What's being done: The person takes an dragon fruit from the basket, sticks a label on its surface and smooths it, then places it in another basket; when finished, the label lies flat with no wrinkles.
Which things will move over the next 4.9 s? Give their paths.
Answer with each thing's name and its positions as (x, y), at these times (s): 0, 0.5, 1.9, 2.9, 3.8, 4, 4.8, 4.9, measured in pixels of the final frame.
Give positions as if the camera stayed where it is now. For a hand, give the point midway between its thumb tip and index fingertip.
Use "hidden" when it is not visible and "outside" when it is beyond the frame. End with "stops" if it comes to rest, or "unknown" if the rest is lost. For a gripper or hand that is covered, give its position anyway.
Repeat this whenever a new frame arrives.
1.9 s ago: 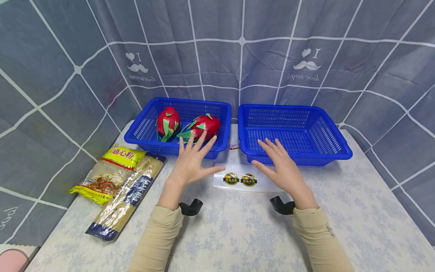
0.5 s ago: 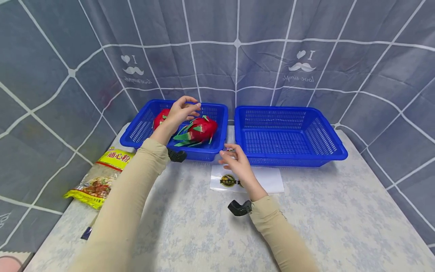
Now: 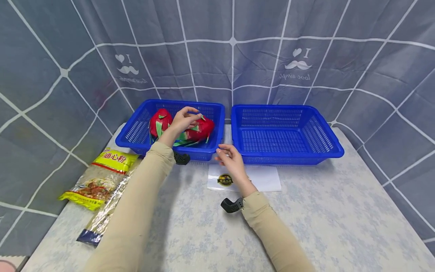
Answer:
red dragon fruit: (200, 129) (200, 129) (202, 135) (200, 113) (231, 192) (232, 201) (232, 205) (232, 205)
left hand: (197, 113) (196, 114) (205, 124) (194, 93) (237, 170) (239, 181) (226, 195) (225, 195)
right hand: (216, 148) (215, 148) (215, 149) (223, 143) (244, 189) (245, 198) stops

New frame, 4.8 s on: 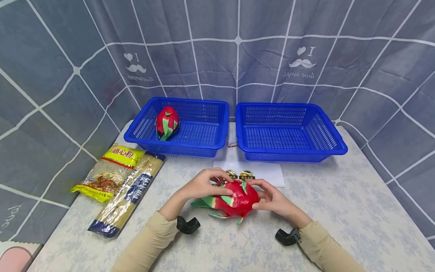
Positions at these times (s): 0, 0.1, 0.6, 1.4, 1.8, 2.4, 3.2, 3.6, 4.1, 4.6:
red dragon fruit: (236, 199) (236, 199) (235, 199) (235, 200) (235, 200) (235, 200) (233, 197) (230, 192) stops
black and gold label sticker: (247, 176) (247, 176) (247, 176) (247, 176) (246, 176) (249, 173) (257, 174) (251, 183) (244, 187) (242, 183)
left hand: (230, 189) (229, 190) (225, 188) (218, 171) (218, 175) (227, 173) (237, 196) (230, 185) (229, 184) (228, 180)
right hand: (248, 196) (248, 195) (250, 194) (251, 172) (249, 174) (252, 170) (258, 169) (253, 178) (244, 182) (236, 182)

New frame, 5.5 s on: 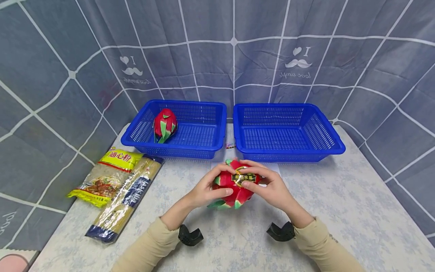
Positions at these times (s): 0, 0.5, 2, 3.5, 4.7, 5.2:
left hand: (232, 182) (231, 181) (239, 184) (239, 189) (233, 181) (231, 180)
right hand: (240, 179) (237, 181) (241, 176) (249, 174) (235, 180) (238, 179)

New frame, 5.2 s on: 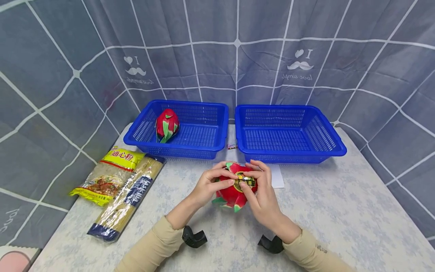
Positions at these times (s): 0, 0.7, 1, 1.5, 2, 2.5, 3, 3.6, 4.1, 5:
red dragon fruit: (235, 187) (237, 188) (237, 188) (235, 187) (234, 188) (236, 189) (239, 191) (278, 124) (275, 126) (269, 140)
black and gold label sticker: (245, 181) (247, 184) (244, 184) (241, 183) (240, 184) (243, 183) (251, 185) (302, 125) (286, 123) (278, 147)
left hand: (234, 180) (236, 182) (232, 178) (227, 177) (231, 176) (233, 173) (238, 177) (221, 142) (244, 151) (244, 152)
right hand: (241, 179) (249, 176) (246, 178) (244, 178) (243, 180) (240, 181) (249, 182) (301, 123) (285, 121) (279, 142)

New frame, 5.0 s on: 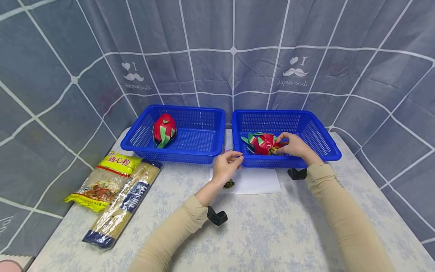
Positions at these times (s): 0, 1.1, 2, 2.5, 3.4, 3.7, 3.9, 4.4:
red dragon fruit: (164, 130) (164, 130) (164, 130) (167, 129) (171, 123) (178, 112) (195, 116) (237, 180)
left hand: (241, 156) (166, 109) (158, 124) (159, 128) (159, 120) (165, 108) (179, 112) (218, 173)
right hand: (275, 146) (224, 149) (215, 153) (212, 154) (211, 156) (221, 152) (236, 143) (249, 173)

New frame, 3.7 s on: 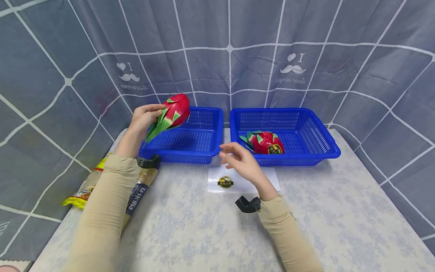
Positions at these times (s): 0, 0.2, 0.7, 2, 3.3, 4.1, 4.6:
red dragon fruit: (174, 113) (190, 116) (235, 181) (226, 209) (226, 209) (227, 214) (226, 202)
black and gold label sticker: (225, 182) (225, 182) (225, 182) (225, 182) (225, 182) (240, 186) (236, 194)
left hand: (161, 108) (174, 112) (216, 173) (207, 186) (208, 184) (226, 205) (225, 203)
right hand: (218, 152) (233, 142) (247, 173) (242, 183) (227, 179) (238, 180) (234, 186)

